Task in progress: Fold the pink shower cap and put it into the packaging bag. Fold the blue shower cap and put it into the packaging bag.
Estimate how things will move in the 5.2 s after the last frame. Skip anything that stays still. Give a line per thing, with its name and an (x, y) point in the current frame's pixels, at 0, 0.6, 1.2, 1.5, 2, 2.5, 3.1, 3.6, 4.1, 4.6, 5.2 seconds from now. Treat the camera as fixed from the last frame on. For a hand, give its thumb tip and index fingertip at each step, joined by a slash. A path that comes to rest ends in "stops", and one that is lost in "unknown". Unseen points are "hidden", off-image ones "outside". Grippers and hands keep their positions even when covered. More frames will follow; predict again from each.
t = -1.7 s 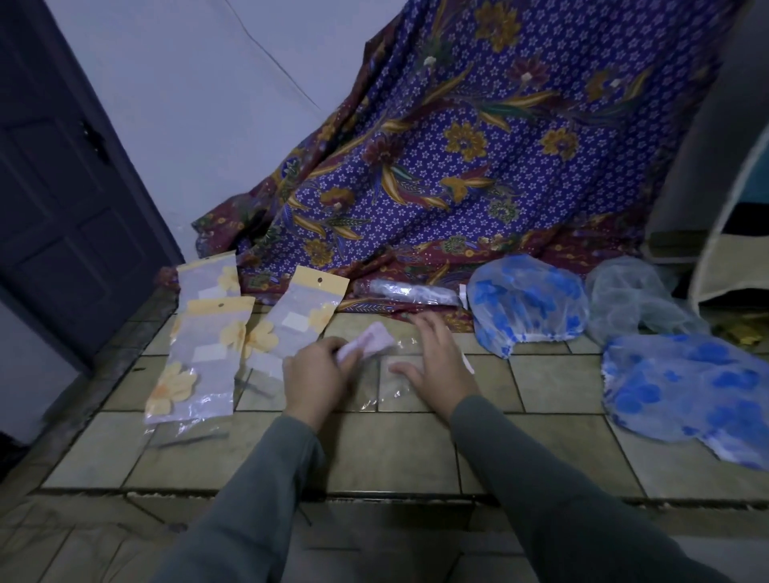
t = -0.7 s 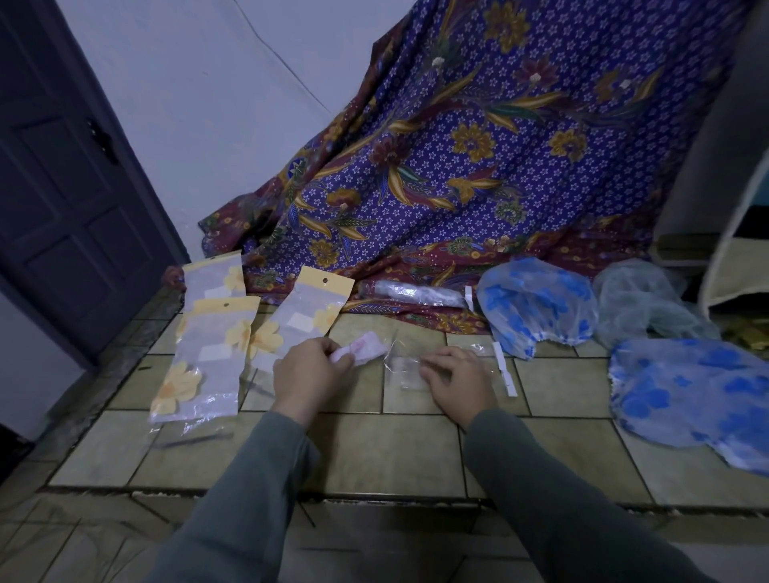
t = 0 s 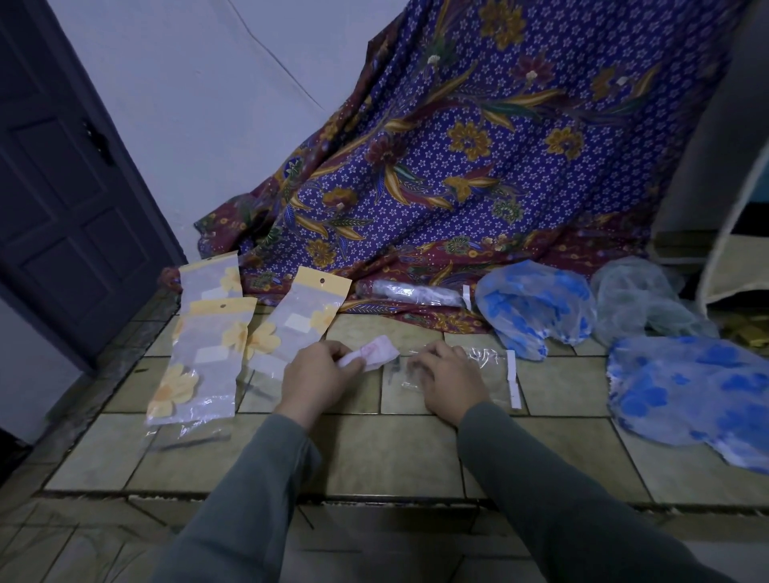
rolled pink shower cap: (370, 353) (371, 356) (369, 328) (373, 352) (410, 375) (425, 381) (424, 373) (431, 362) (392, 286) (389, 299) (414, 323)
clear plastic packaging bag with white strip: (454, 376) (452, 372) (439, 347) (454, 388) (480, 384) (482, 384) (466, 380) (456, 368) (413, 282) (405, 288) (432, 309)
left hand: (366, 350)/(353, 362) (361, 351)/(348, 359) (357, 329)/(351, 335) (365, 354)/(359, 353) (389, 375)/(384, 370) (409, 378)/(395, 370) (396, 364)/(389, 357) (373, 352)/(373, 346) (377, 358)/(365, 341) (377, 360)/(365, 345) (436, 376)/(430, 356)
right hand: (422, 369)/(406, 362) (408, 401)/(407, 359) (438, 314)/(436, 321) (433, 342)/(431, 333) (434, 374)/(431, 368) (428, 381)/(422, 365) (432, 376)/(426, 359) (439, 355)/(441, 343) (402, 287)/(409, 280) (406, 318)/(407, 302) (511, 357)/(514, 351)

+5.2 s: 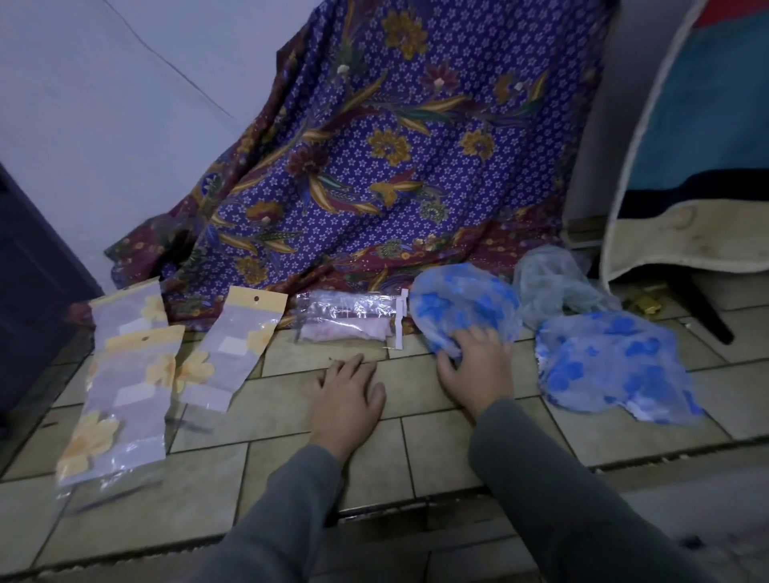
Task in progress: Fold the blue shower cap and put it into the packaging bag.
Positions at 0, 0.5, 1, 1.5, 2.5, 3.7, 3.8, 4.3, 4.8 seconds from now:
blue floral shower cap: (464, 308) (407, 315) (372, 374) (364, 384) (378, 374) (362, 350) (360, 352) (365, 351) (357, 377)
left hand: (379, 381)/(373, 361) (387, 336)/(375, 316) (332, 329)/(338, 330) (322, 322)/(315, 326) (343, 351)/(322, 362) (367, 402)/(348, 365) (368, 408)/(352, 376) (295, 401)/(317, 393) (388, 405)/(375, 408)
right hand: (448, 352)/(451, 345) (437, 275)/(448, 292) (420, 348)/(411, 294) (404, 325)/(414, 337) (407, 386)/(416, 358) (396, 372)/(413, 368) (385, 369)/(403, 367) (426, 387)/(424, 387) (422, 356)/(442, 344)

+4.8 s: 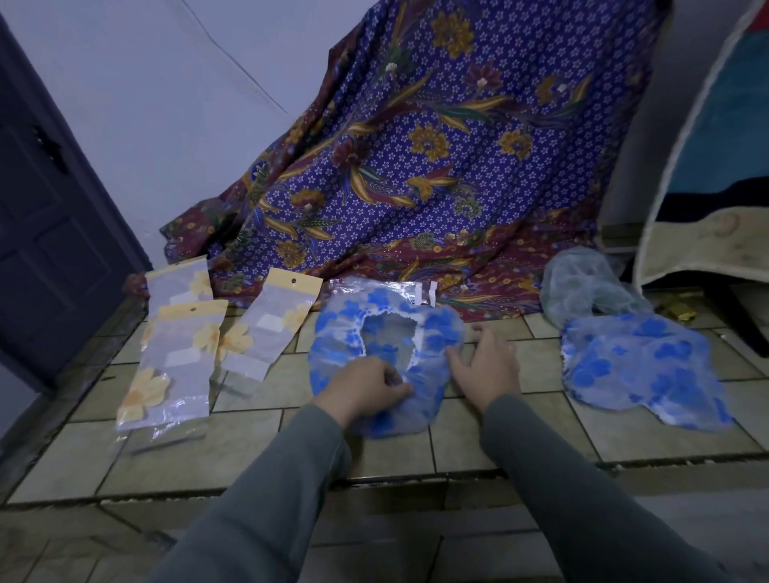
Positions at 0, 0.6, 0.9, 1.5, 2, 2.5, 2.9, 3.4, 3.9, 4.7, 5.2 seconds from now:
blue floral shower cap: (386, 358) (422, 395) (422, 393) (430, 400) (419, 357) (420, 355) (429, 349) (435, 347) (432, 358) (435, 394) (428, 404)
left hand: (414, 386)/(401, 388) (405, 308)/(396, 314) (363, 312)/(369, 319) (418, 314)/(421, 314) (394, 315)/(383, 297) (420, 406)/(393, 334) (397, 378)/(379, 380) (420, 393)/(407, 357) (417, 386)/(368, 362) (417, 370)/(389, 333) (458, 383)/(440, 345)
right hand: (449, 343)/(468, 334) (444, 313)/(452, 316) (462, 314)/(465, 333) (449, 314)/(452, 322) (444, 334)/(440, 331) (441, 370)/(449, 335) (423, 391)/(426, 375) (417, 372)/(434, 342) (422, 400)/(440, 351) (454, 341)/(461, 326) (462, 379)/(477, 348)

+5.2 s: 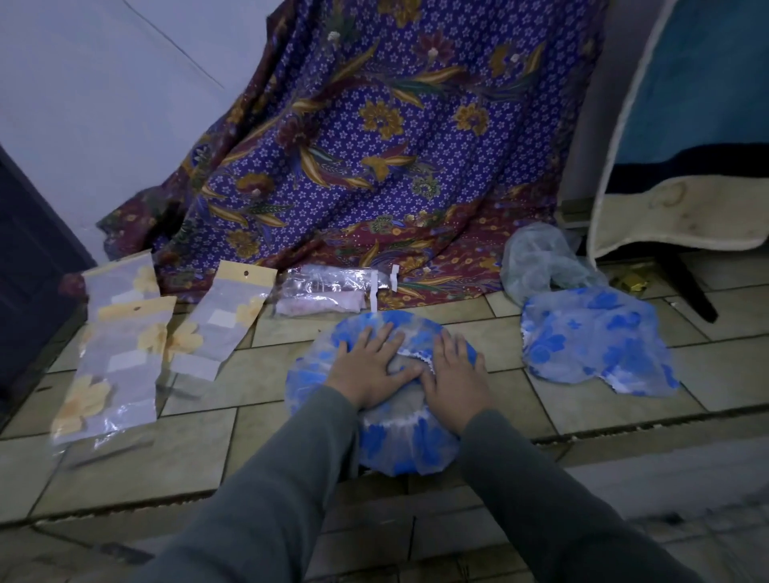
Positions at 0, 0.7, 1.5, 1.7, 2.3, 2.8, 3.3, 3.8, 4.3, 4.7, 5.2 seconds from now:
blue floral shower cap: (390, 391) (406, 389) (424, 380) (418, 383) (407, 375) (400, 350) (393, 354) (391, 352) (386, 358) (389, 360) (381, 388)
left hand: (419, 368)/(401, 330) (422, 317)/(409, 298) (425, 330)/(411, 303) (410, 345)/(397, 315) (375, 428)/(372, 398) (348, 388)/(340, 387) (353, 355)/(348, 321) (394, 373)/(374, 324) (377, 375)/(364, 328) (377, 377)/(363, 339) (344, 367)/(359, 367)
right hand: (423, 363)/(439, 331) (432, 363)/(443, 329) (441, 347)/(452, 315) (441, 343)/(446, 319) (450, 455)/(432, 384) (455, 367)/(463, 374) (430, 334)/(442, 346) (412, 329)/(421, 312) (402, 352)/(397, 319) (420, 344)/(413, 321) (442, 347)/(448, 335)

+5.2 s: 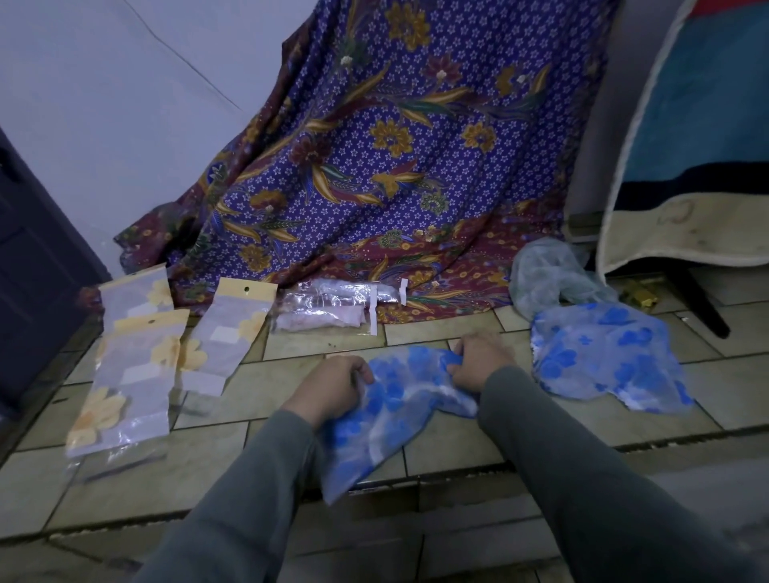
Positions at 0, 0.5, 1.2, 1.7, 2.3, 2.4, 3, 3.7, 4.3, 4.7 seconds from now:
blue floral shower cap: (390, 403) (417, 353) (421, 341) (418, 336) (421, 336) (422, 338) (423, 340) (420, 336) stops
left hand: (355, 381)/(369, 381) (391, 359)/(386, 344) (415, 395)/(423, 390) (440, 405)/(427, 394) (439, 392)/(424, 398) (438, 393)/(423, 400) (441, 396)/(438, 394) (430, 390)/(426, 388) (413, 381)/(416, 378) (418, 388)/(422, 381)
right hand: (451, 362)/(457, 349) (423, 310)/(428, 285) (429, 408)/(430, 403) (443, 394)/(445, 396) (451, 384)/(439, 380) (455, 378)/(451, 375) (456, 387)/(459, 392) (455, 379)/(459, 385) (450, 365)/(455, 368) (449, 375)/(454, 375)

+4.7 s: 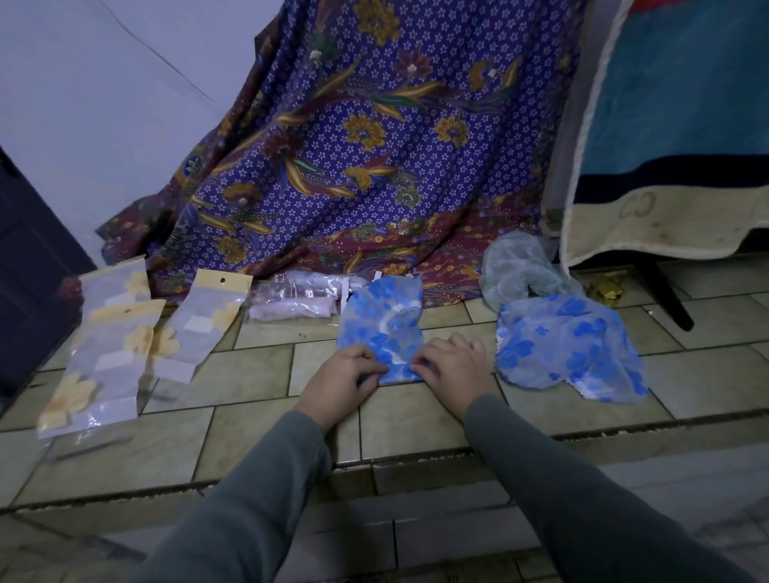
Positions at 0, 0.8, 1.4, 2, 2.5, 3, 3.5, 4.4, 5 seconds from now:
left hand: (380, 376)/(386, 370) (379, 373)/(370, 385) (373, 368)/(375, 365) (380, 385)/(378, 366) (373, 378)/(371, 381) (367, 367)/(363, 364) (377, 382)/(372, 367) (372, 368)/(369, 372) (373, 363)/(374, 367)

